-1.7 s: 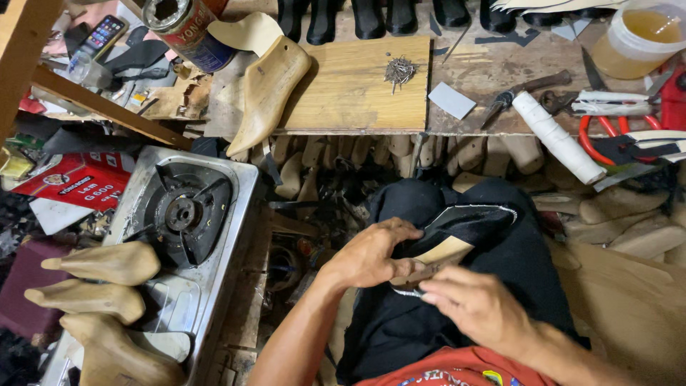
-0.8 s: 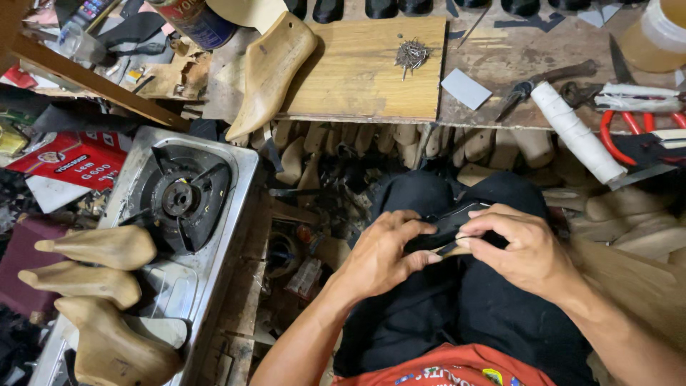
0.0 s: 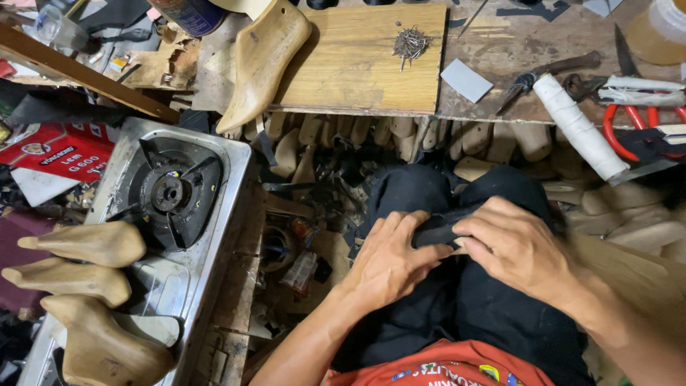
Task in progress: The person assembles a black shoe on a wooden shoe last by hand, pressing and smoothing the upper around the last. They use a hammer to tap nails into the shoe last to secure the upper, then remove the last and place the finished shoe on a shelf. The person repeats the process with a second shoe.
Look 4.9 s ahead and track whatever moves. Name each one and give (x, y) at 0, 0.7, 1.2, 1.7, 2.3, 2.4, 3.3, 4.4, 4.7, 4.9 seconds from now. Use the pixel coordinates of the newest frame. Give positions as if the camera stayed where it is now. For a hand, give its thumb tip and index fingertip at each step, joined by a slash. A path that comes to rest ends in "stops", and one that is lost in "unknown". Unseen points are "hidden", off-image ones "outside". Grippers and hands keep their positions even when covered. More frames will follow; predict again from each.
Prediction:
black slingback shoe with rhinestone trim: (442, 228) (459, 234) (476, 227) (481, 227) (471, 225) (478, 223) (469, 218) (476, 215) (484, 220) (495, 222)
wooden shoe last: (454, 249) (461, 250) (459, 248) (460, 248) (460, 249) (456, 247) (449, 237) (465, 235) (476, 240) (488, 246)
hammer with white-wrapped handle: (566, 116) (566, 116) (570, 120) (505, 281) (554, 296) (498, 268) (556, 170) (541, 106) stops
pincers with white-wrapped handles: (628, 90) (628, 90) (628, 90) (628, 90) (628, 90) (628, 90) (628, 90) (627, 74) outside (681, 234)
left hand: (429, 268)/(451, 248) (425, 269)/(453, 246) (427, 265)/(450, 245) (430, 265)/(456, 245) (426, 263)/(453, 245) (427, 262)/(455, 245) (424, 251)/(408, 196) (438, 250)/(413, 181) (448, 257)/(429, 189) (459, 262)/(454, 197)
right hand: (465, 243)/(460, 227) (469, 210)/(470, 185) (563, 149)/(574, 122) (507, 302)/(512, 272) (512, 297)/(519, 276) (506, 298)/(513, 282) (547, 193)/(560, 160) (627, 95)/(630, 77) outside (641, 245)/(593, 213)

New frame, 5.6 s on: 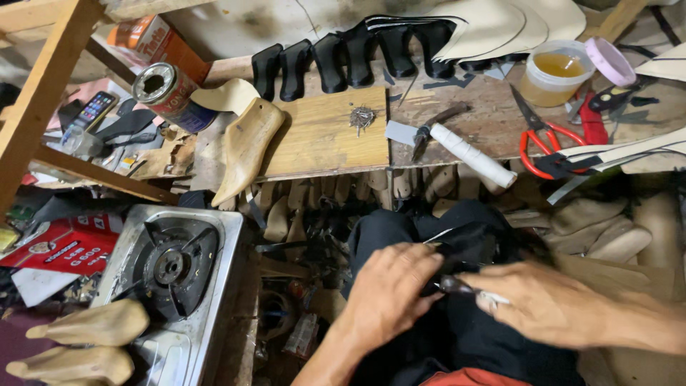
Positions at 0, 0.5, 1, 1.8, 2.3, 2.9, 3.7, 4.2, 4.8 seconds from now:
black slingback shoe with rhinestone trim: (463, 255) (454, 261) (450, 258) (373, 215) (390, 213) (399, 211) (379, 238) (363, 243) (329, 242)
wooden shoe last: (401, 278) (376, 286) (379, 286) (403, 269) (419, 268) (429, 277) (431, 284) (428, 295) (433, 359)
pincers with white-wrapped handles: (472, 289) (419, 141) (390, 92) (493, 130) stops
left hand: (435, 299)/(434, 256) (441, 309)/(442, 247) (440, 292)/(450, 230) (352, 239)/(403, 233) (371, 235)/(420, 236) (384, 238)/(418, 235) (340, 250)/(405, 222) (320, 241)/(377, 223) (266, 233)/(331, 199)
right hand: (478, 304)/(454, 279) (439, 152)/(433, 147) (414, 101)/(408, 96) (461, 256)/(454, 233) (452, 325)/(458, 309) (469, 300)/(469, 289) (434, 323)/(469, 276) (454, 352)/(468, 291) (489, 349)/(472, 311)

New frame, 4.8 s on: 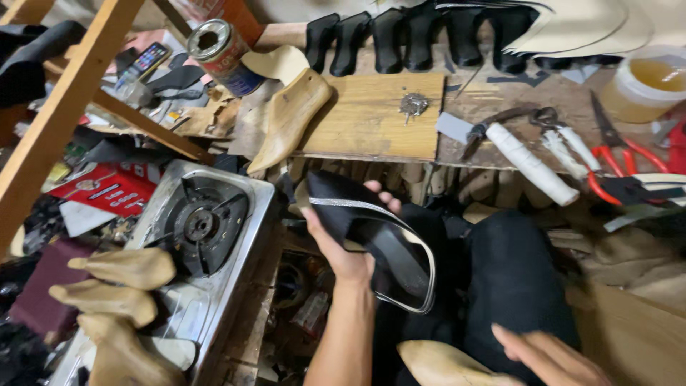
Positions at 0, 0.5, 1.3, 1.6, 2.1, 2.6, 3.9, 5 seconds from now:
black slingback shoe with rhinestone trim: (362, 231) (424, 256) (435, 218) (489, 25) outside stops
left hand: (298, 210)/(369, 186) (362, 226)/(461, 218) (369, 202)/(425, 184) (431, 212)/(434, 205) (436, 214)/(437, 213) (439, 215)/(440, 213) (440, 214)/(441, 212) outside
right hand: (506, 369)/(495, 327) (458, 331)/(456, 316) (473, 300)/(465, 287) (497, 135)/(482, 124) outside outside outside outside

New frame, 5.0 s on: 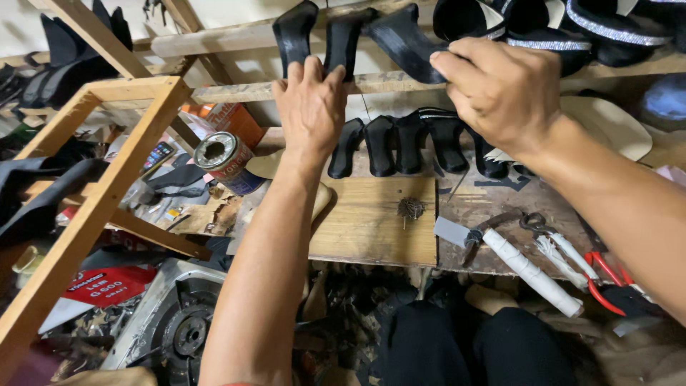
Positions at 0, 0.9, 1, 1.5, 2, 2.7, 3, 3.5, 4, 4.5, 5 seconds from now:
small grey rectangular patch: (451, 232) (451, 232) (451, 232) (443, 226) (460, 332) (474, 361) (461, 367) (532, 365) hidden hidden hidden
black insole: (407, 44) (482, 294) (468, 337) (455, 362) (433, 330) (450, 350) outside (556, 384) (559, 309) (539, 374) (505, 385)
black insole: (344, 41) (335, 84) (335, 84) (335, 84) hidden hidden hidden hidden hidden hidden hidden
black insole: (295, 36) (301, 85) (301, 85) (301, 85) hidden hidden hidden hidden hidden hidden hidden
left hand: (341, 89)/(341, 72) (411, 306)/(406, 281) (402, 331)/(402, 306) (433, 342)/(427, 344) (405, 308)/(409, 317) (459, 354)/(436, 326) (447, 354)/(428, 320) outside outside outside/(424, 331) outside/(423, 334)
right hand: (459, 73)/(443, 62) (621, 279)/(586, 242) (608, 253)/(589, 234) (447, 235)/(441, 206) (461, 350)/(460, 321) outside/(477, 357) outside/(502, 359) outside/(544, 366) (584, 334)/(584, 291) (559, 382)/(545, 348) (510, 383)/(487, 350)

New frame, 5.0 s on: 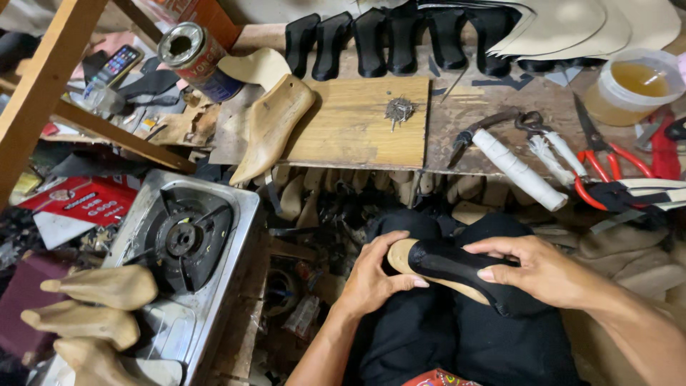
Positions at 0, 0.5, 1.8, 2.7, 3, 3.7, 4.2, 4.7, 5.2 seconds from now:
wooden shoe last: (445, 279) (426, 283) (459, 248) (510, 264) (490, 253) (442, 223) (445, 263) (417, 247) (419, 237)
black insole: (477, 276) (462, 274) (450, 289) (454, 294) (455, 270) (435, 260) (466, 268) stops
left hand: (422, 286)/(404, 235) (419, 291)/(403, 239) (385, 279)/(379, 257) (388, 281)/(382, 258) (422, 263)/(409, 247) (435, 271)/(412, 237) (432, 264)/(414, 242) stops
right hand: (482, 274)/(465, 249) (467, 272)/(450, 247) (509, 301)/(518, 256) (509, 301)/(509, 279) (486, 286)/(491, 256) (448, 283)/(451, 260) (442, 203)/(445, 197) (418, 118)/(418, 113) (412, 118)/(416, 115)

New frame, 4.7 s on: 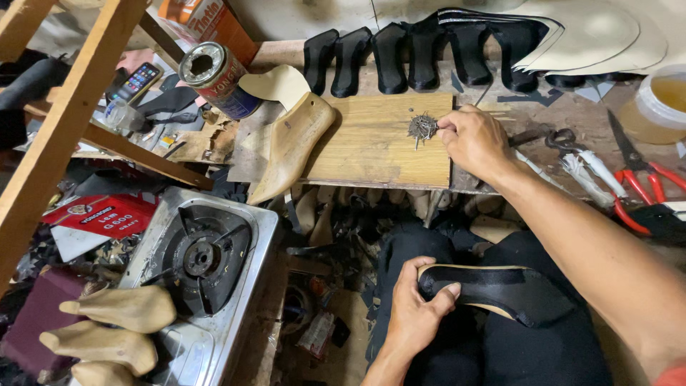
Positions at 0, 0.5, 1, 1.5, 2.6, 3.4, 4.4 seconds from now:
wooden shoe last: (482, 300) (485, 300) (485, 299) (487, 300) (489, 301) (450, 273) (445, 272)
black insole: (495, 292) (497, 291) (498, 289) (498, 289) (497, 290) (443, 283) (441, 280)
left hand: (456, 286)/(435, 262) (458, 286)/(439, 261) (458, 284)/(439, 259) (459, 283)/(437, 254) (460, 291)/(452, 271) (459, 304)/(450, 264) (459, 303)/(448, 261)
right hand: (441, 135)/(441, 129) (435, 135)/(438, 131) (424, 121)/(427, 123) (419, 129)/(423, 124) (441, 202)/(438, 203) (461, 290)/(453, 289) (458, 288)/(451, 288)

